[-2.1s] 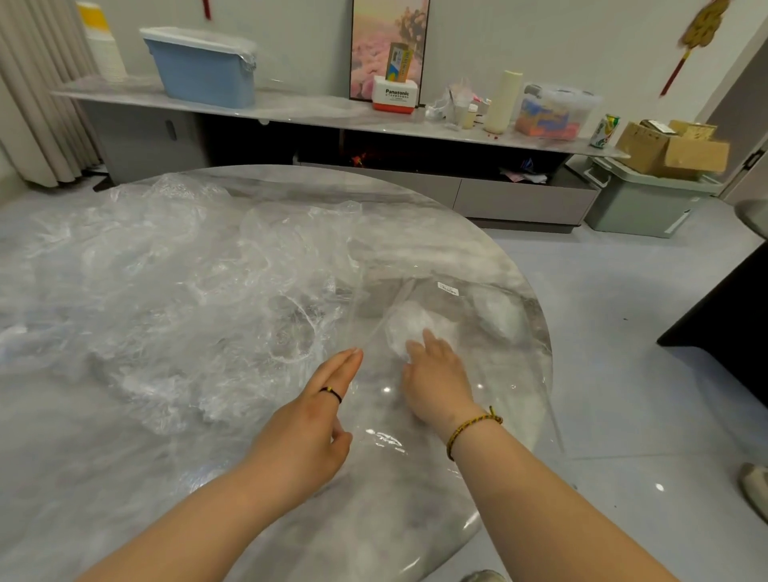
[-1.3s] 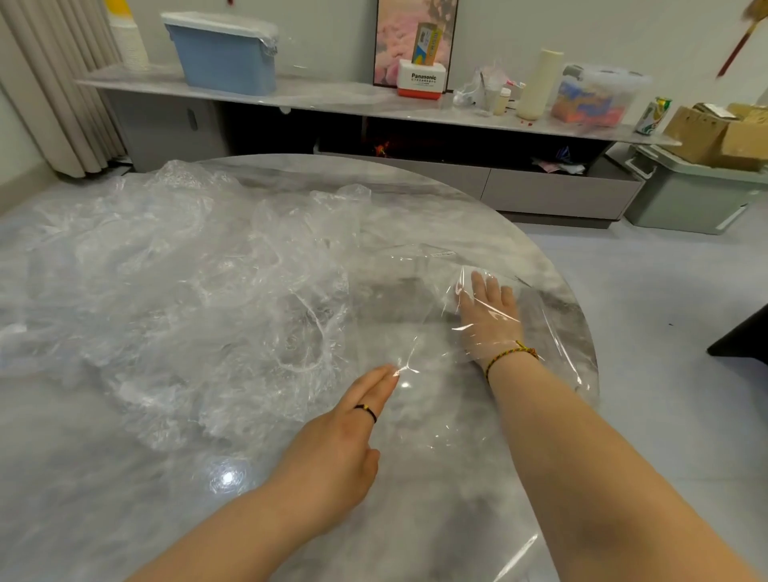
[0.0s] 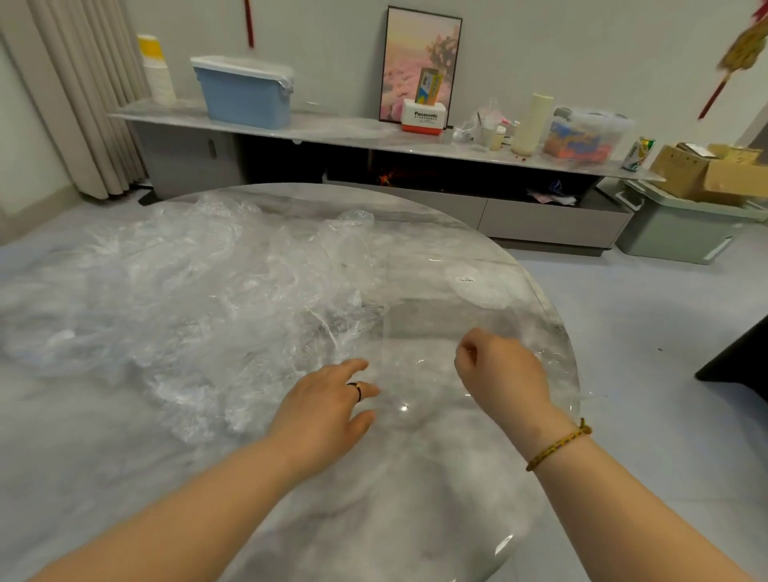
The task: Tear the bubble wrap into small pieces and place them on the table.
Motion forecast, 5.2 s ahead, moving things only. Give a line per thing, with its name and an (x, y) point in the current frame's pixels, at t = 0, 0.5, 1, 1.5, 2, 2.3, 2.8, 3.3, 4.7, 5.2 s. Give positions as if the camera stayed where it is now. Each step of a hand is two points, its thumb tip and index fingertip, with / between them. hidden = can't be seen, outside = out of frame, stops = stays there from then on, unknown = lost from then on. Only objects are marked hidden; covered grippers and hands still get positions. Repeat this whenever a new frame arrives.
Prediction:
crinkled clear plastic cover: (336, 336) (325, 344) (309, 434) (321, 462) (348, 479) (351, 479) (364, 495) (343, 510) (361, 523) (363, 525)
left hand: (384, 396)/(391, 368) (271, 426)/(289, 375) (285, 506)/(281, 509) (300, 522)/(317, 505) (270, 554)/(299, 487) (316, 489)/(273, 525) (324, 571)/(328, 522) (274, 527)/(264, 546) outside/(354, 484) (334, 513)/(318, 535)
right hand: (464, 338)/(462, 343) (351, 392)/(345, 377) (344, 489)/(340, 498) (366, 537)/(359, 457) (407, 502)/(415, 536) (427, 473)/(429, 500) (417, 441)/(422, 466) (447, 517)/(420, 504) (425, 528)/(406, 502) (395, 581)/(386, 508)

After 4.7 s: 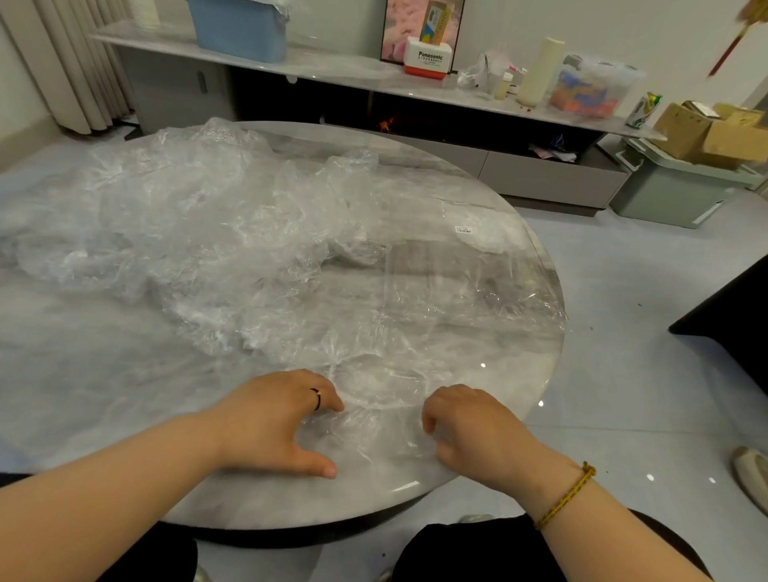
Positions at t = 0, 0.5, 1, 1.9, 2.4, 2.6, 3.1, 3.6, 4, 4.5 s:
crinkled clear plastic cover: (378, 402) (378, 407) (379, 377) (367, 388) (372, 389) (372, 387) (388, 385) (373, 382) (371, 384) (396, 380)
left hand: (330, 475)/(364, 388) (349, 408)/(333, 428) (319, 371)/(313, 387) (364, 386)/(363, 335) (358, 394)/(349, 382) (367, 385)/(364, 323) (367, 384)/(362, 328) (316, 365)/(328, 340) (298, 358)/(344, 362) (376, 403)/(353, 398)
right hand: (426, 422)/(410, 404) (401, 458)/(394, 404) (438, 373)/(440, 389) (368, 400)/(373, 388) (368, 376)/(368, 398) (367, 401)/(361, 342) (429, 366)/(425, 330) (336, 440)/(332, 427) (339, 424)/(325, 422) (418, 374)/(423, 390)

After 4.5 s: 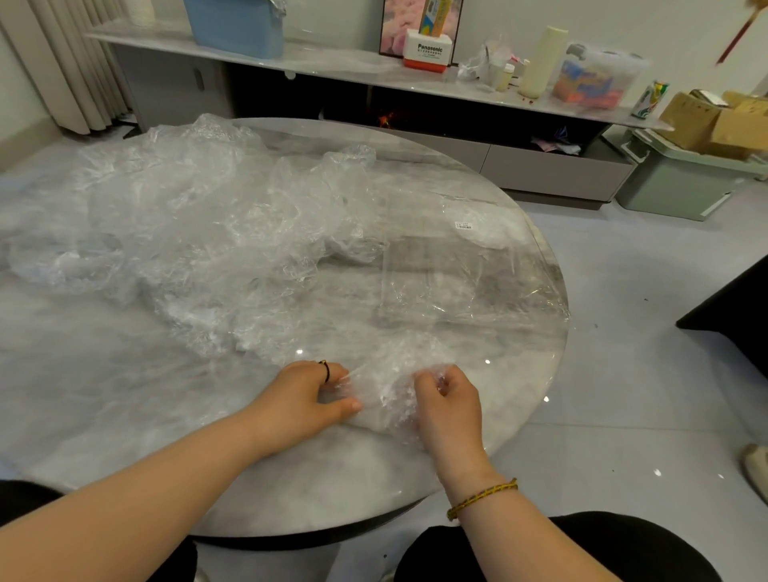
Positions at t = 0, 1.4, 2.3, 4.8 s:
clear plastic bag with white label: (469, 268) (469, 268) (469, 268) (434, 260)
crinkled clear plastic cover: (392, 382) (380, 390) (402, 330) (420, 238)
left hand: (370, 407)/(349, 400) (380, 373)/(374, 329) (396, 324)/(398, 321) (374, 361)/(402, 281)
right hand: (415, 375)/(420, 392) (388, 369)/(397, 329) (409, 335)/(413, 329) (443, 224)/(449, 222)

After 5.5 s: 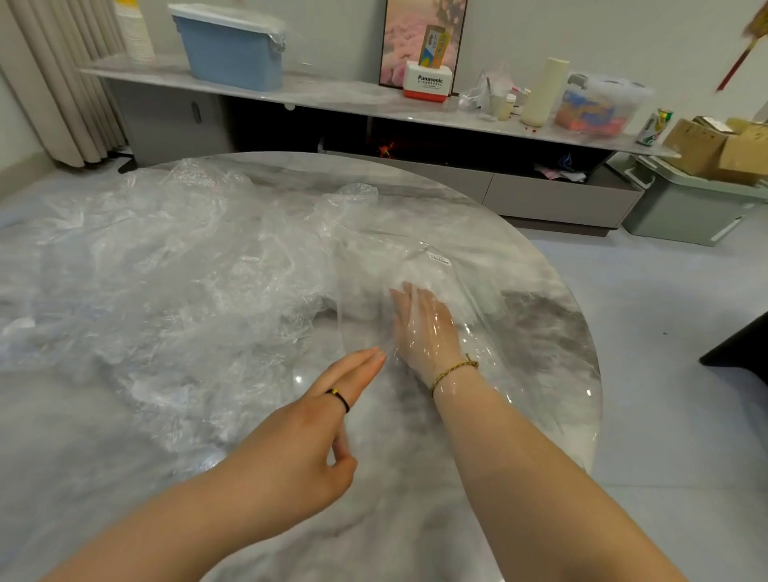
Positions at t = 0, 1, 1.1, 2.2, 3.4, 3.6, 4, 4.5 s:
clear plastic bag with white label: (432, 318) (466, 306) (468, 313) stops
crinkled clear plastic cover: (420, 282) (440, 256) stops
crinkled clear plastic cover: hidden hidden hidden (243, 359) (331, 454) (314, 449) (313, 486) (353, 514)
left hand: (367, 450)/(387, 353) (401, 384)/(406, 327) (403, 384)/(406, 335) (212, 408)/(219, 362) (279, 413)/(283, 429) (278, 400)/(289, 417) (286, 401)/(287, 375) (323, 482)/(331, 440)
right hand: (401, 308)/(394, 282) (430, 320)/(432, 309) (426, 340)/(429, 343) (283, 372)/(278, 364) (446, 407)/(453, 398) (381, 479)/(395, 411) (361, 483)/(379, 484) (374, 475)/(368, 487)

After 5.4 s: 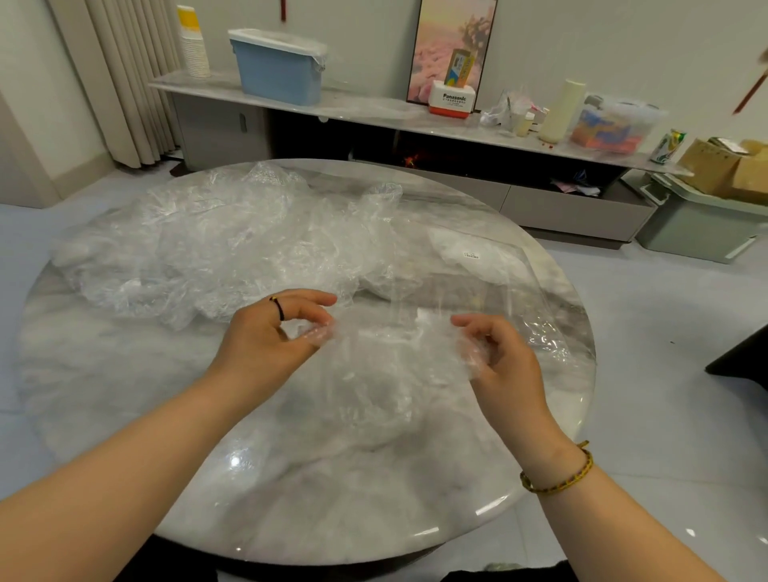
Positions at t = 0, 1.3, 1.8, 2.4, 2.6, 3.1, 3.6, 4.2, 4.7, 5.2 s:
crinkled clear plastic cover: (390, 366) (376, 423) (390, 424) (377, 416) (377, 413) (383, 416) (359, 425) (370, 419) (379, 426) (395, 437)
left hand: (333, 326)/(341, 335) (317, 384)/(311, 400) (377, 421)/(359, 443) (369, 413)/(377, 354) (368, 414)/(379, 358) (371, 413)/(380, 354) (330, 389)/(341, 381) (314, 401)/(366, 409) (361, 462)/(361, 412) (373, 415)/(388, 392)
right hand: (447, 333)/(457, 338) (441, 403)/(442, 419) (451, 403)/(453, 383) (378, 403)/(386, 429) (379, 402)/(383, 425) (399, 407)/(394, 380) (372, 448)/(359, 416) (364, 463)/(363, 468) (416, 398)/(423, 423) (423, 388)/(428, 352)

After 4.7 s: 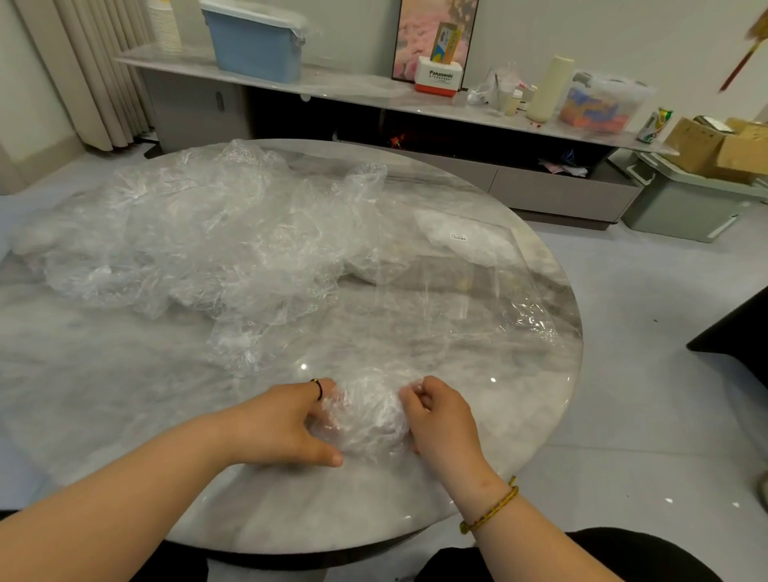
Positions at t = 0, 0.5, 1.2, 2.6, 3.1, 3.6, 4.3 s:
crinkled clear plastic cover: (366, 412) (383, 422) (366, 408) (357, 327) (412, 345) (519, 333) (517, 327)
left hand: (348, 448)/(347, 398) (360, 401)/(374, 377) (358, 428)/(349, 406) (346, 336)/(332, 331) (384, 375)/(363, 359) (418, 302)/(415, 303) (411, 338)/(399, 284)
right hand: (404, 383)/(410, 407) (411, 372)/(416, 335) (367, 413)/(367, 400) (386, 359)/(401, 355) (428, 353)/(431, 347) (537, 333)/(549, 338) (534, 325)/(536, 344)

